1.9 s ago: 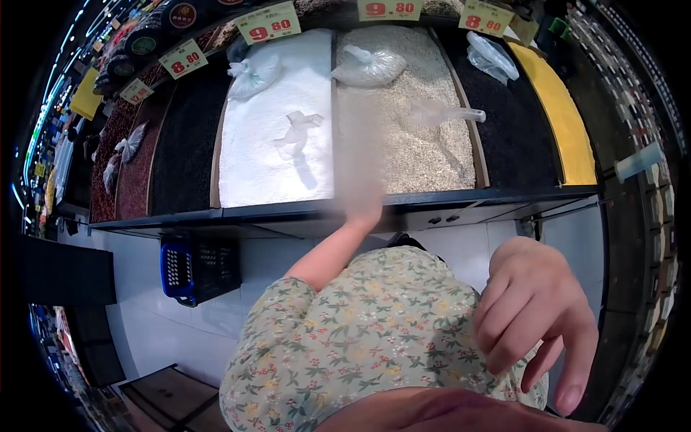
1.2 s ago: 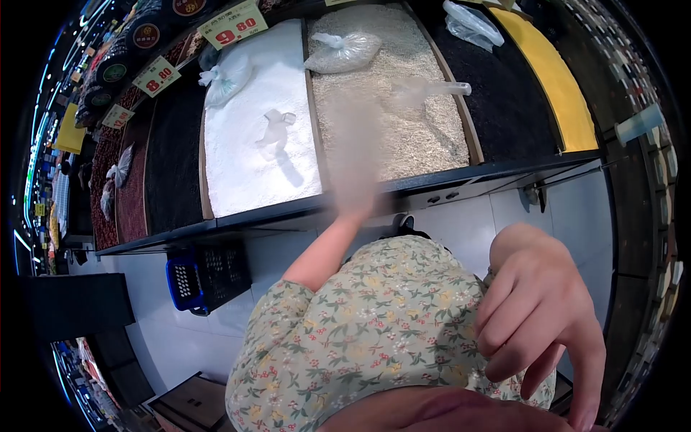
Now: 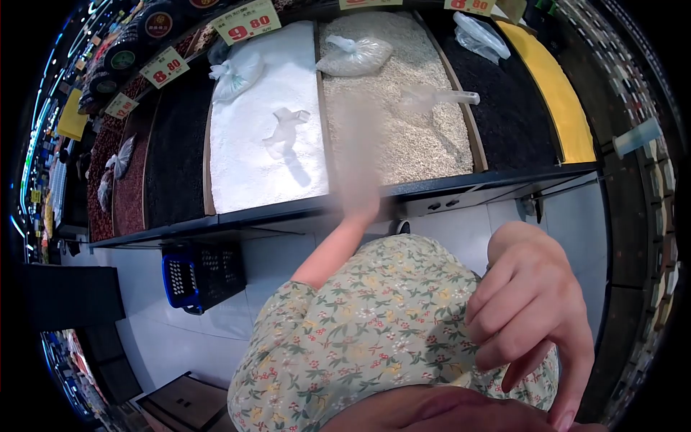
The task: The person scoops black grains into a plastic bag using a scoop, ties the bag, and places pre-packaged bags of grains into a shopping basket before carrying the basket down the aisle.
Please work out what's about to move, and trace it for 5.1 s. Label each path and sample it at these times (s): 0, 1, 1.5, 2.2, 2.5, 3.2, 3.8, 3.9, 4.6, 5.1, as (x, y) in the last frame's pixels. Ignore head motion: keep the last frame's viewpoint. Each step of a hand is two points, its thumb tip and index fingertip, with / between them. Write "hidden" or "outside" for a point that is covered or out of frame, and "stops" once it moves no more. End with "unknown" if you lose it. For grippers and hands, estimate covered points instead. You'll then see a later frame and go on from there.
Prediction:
left hand: (370, 181)/(367, 169) (369, 180)/(366, 167) (376, 182)/(367, 159) (376, 183)/(365, 162) (375, 179)/(366, 158) (373, 189)/(370, 182) (375, 188)/(378, 180) (375, 187)/(377, 179) (377, 182)/(372, 173) (405, 171)/(400, 160)
right hand: (514, 397)/outside (526, 392)/(567, 428) (532, 383)/(570, 408) (530, 373)/(577, 393) (533, 359)/(568, 388) (509, 227)/(509, 225) (486, 240)/(487, 236) (501, 225)/(501, 224) (506, 52)/(507, 47) (509, 39)/(505, 41)

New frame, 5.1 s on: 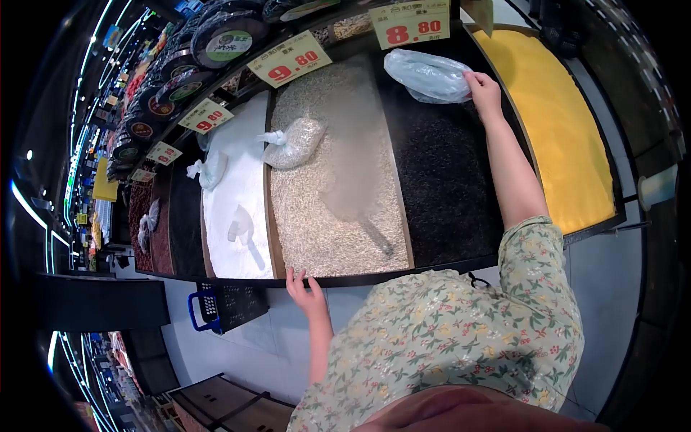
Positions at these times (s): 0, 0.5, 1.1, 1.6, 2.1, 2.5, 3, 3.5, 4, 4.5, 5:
clear plastic bag: (429, 77) (454, 168) (404, 281) (390, 273) (395, 265) (412, 260) (433, 251) (425, 247) (425, 240) (424, 237) (414, 235)
clear plastic scoop: (345, 194) (345, 194) (345, 194) (345, 194) (359, 180) (480, 176) (522, 187) (515, 176) (512, 172) (503, 163) (466, 195)
left hand: (310, 279)/(304, 272) (365, 253)/(343, 224) (367, 275)/(367, 262) (344, 276)/(351, 268) (367, 284)/(368, 272) (376, 275)/(378, 267) (392, 255)/(397, 247) (386, 257)/(388, 241) (387, 247)/(375, 226) (376, 244)/(372, 235) (375, 251)/(358, 229)
right hand: (464, 76)/(464, 78) (509, 161)/(508, 153) (432, 278)/(419, 268) (385, 228)/(381, 197) (355, 167)/(354, 158) (536, 148)/(513, 134) (535, 179)/(536, 166) (509, 172)/(520, 158) (516, 170)/(521, 160) (525, 167)/(519, 152) (499, 186)/(484, 168)

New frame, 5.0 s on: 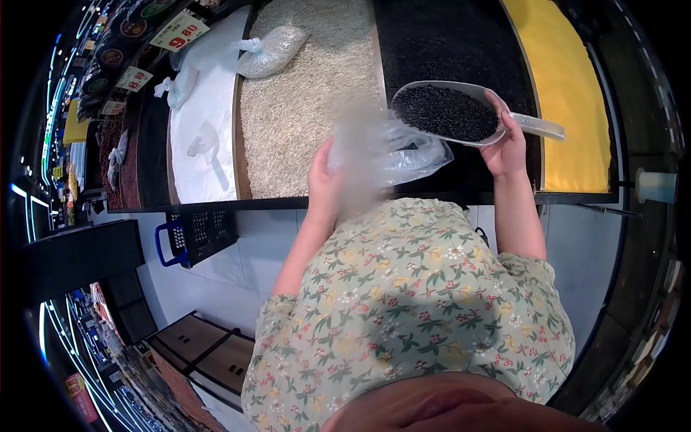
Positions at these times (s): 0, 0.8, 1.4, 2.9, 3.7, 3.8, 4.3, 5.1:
clear plastic bag: (397, 154) (377, 159) hidden (375, 152) (368, 147) (370, 155) (362, 162) (366, 146)
clear plastic scoop: (464, 114) (461, 114) (454, 112) (486, 81) (458, 106) (437, 111) (424, 131) (517, 93)
right hand: (504, 112)/(488, 91) (462, 125)/(460, 84) (486, 105)/(468, 105) (504, 93)/(507, 76) (489, 110)/(482, 87) (469, 112)/(459, 87) (404, 150)/(390, 120) (522, 91)/(527, 86)

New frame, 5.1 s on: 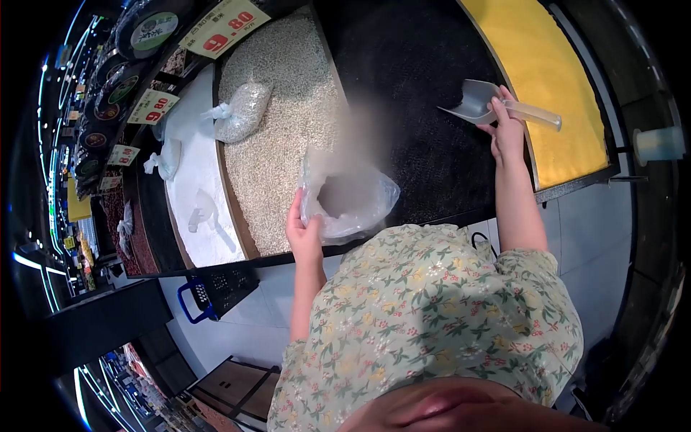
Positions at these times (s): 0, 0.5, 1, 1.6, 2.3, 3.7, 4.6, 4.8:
clear plastic bag: (349, 198) (350, 198) (351, 205) (343, 214) (346, 207) (319, 239) (316, 211) (320, 232)
clear plastic scoop: (488, 106) (478, 96) (464, 105) (367, 195) (455, 112) (433, 103) stops
left hand: (319, 217)/(301, 189) (321, 214)/(304, 188) (321, 223)/(304, 198) (319, 224)/(302, 197) (312, 224)/(300, 201) (259, 270)/(252, 259) (304, 203)/(307, 193) (295, 222)/(299, 205)
right hand: (494, 97)/(499, 87) (481, 92)/(484, 79) (497, 110)/(490, 89) (365, 208)/(341, 187) (469, 111)/(476, 93) (356, 199)/(354, 189) (343, 225)/(332, 167) (340, 255)/(319, 214)

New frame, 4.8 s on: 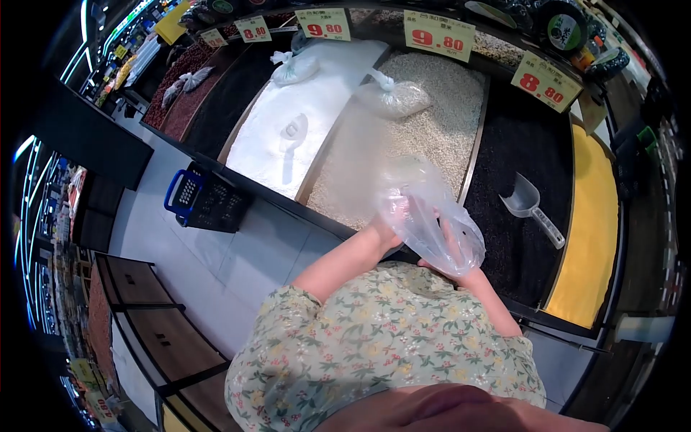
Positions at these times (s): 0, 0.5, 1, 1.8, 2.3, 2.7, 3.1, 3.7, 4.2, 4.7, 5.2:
clear plastic bag: (426, 225) (435, 237) (424, 200) (407, 241) (413, 233) (394, 240) (410, 240) (429, 223) (417, 221) (416, 232) (414, 241)
left hand: (421, 202)/(431, 193) (415, 206)/(427, 198) (452, 272)/(470, 250) (390, 254)/(389, 244) (389, 274)/(390, 258) (416, 245)/(417, 231) (418, 210)/(427, 190) (418, 220)/(428, 198) (413, 231)/(406, 215) (397, 219)/(397, 209) (413, 239)/(411, 227)
right hand: (422, 253)/(432, 212) (421, 223)/(412, 205) (404, 217)/(400, 201) (422, 238)/(423, 228) (430, 222)/(423, 213) (420, 228)/(415, 223) (431, 256)/(430, 248) (430, 197)/(428, 189) (408, 218)/(406, 207) (410, 223)/(407, 216) (412, 223)/(409, 220)

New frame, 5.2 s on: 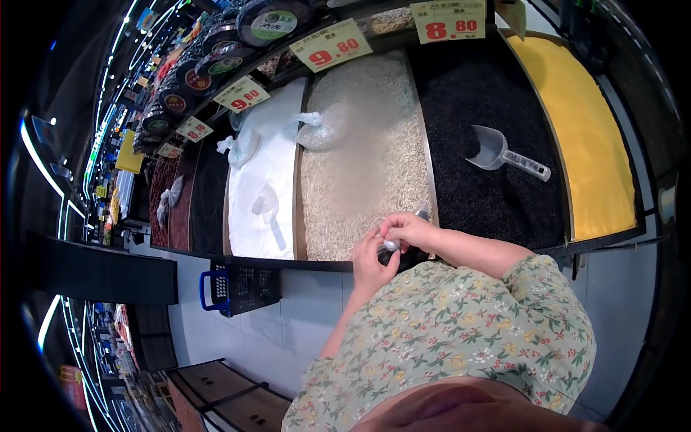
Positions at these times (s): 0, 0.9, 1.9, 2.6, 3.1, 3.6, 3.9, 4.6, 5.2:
clear plastic bag: (395, 252) (398, 263) (406, 267) (410, 261) (406, 249) (395, 253) stops
left hand: (393, 250)/(385, 241) (392, 256)/(386, 255) (403, 266)/(397, 271) (412, 261)/(405, 267) (404, 243)/(398, 248) (375, 237)/(369, 239) stops
right hand: (386, 237)/(382, 235) (397, 253)/(389, 247) (412, 259)/(401, 254) (414, 265)/(403, 251) (412, 256)/(401, 242) (406, 248)/(400, 231) stops

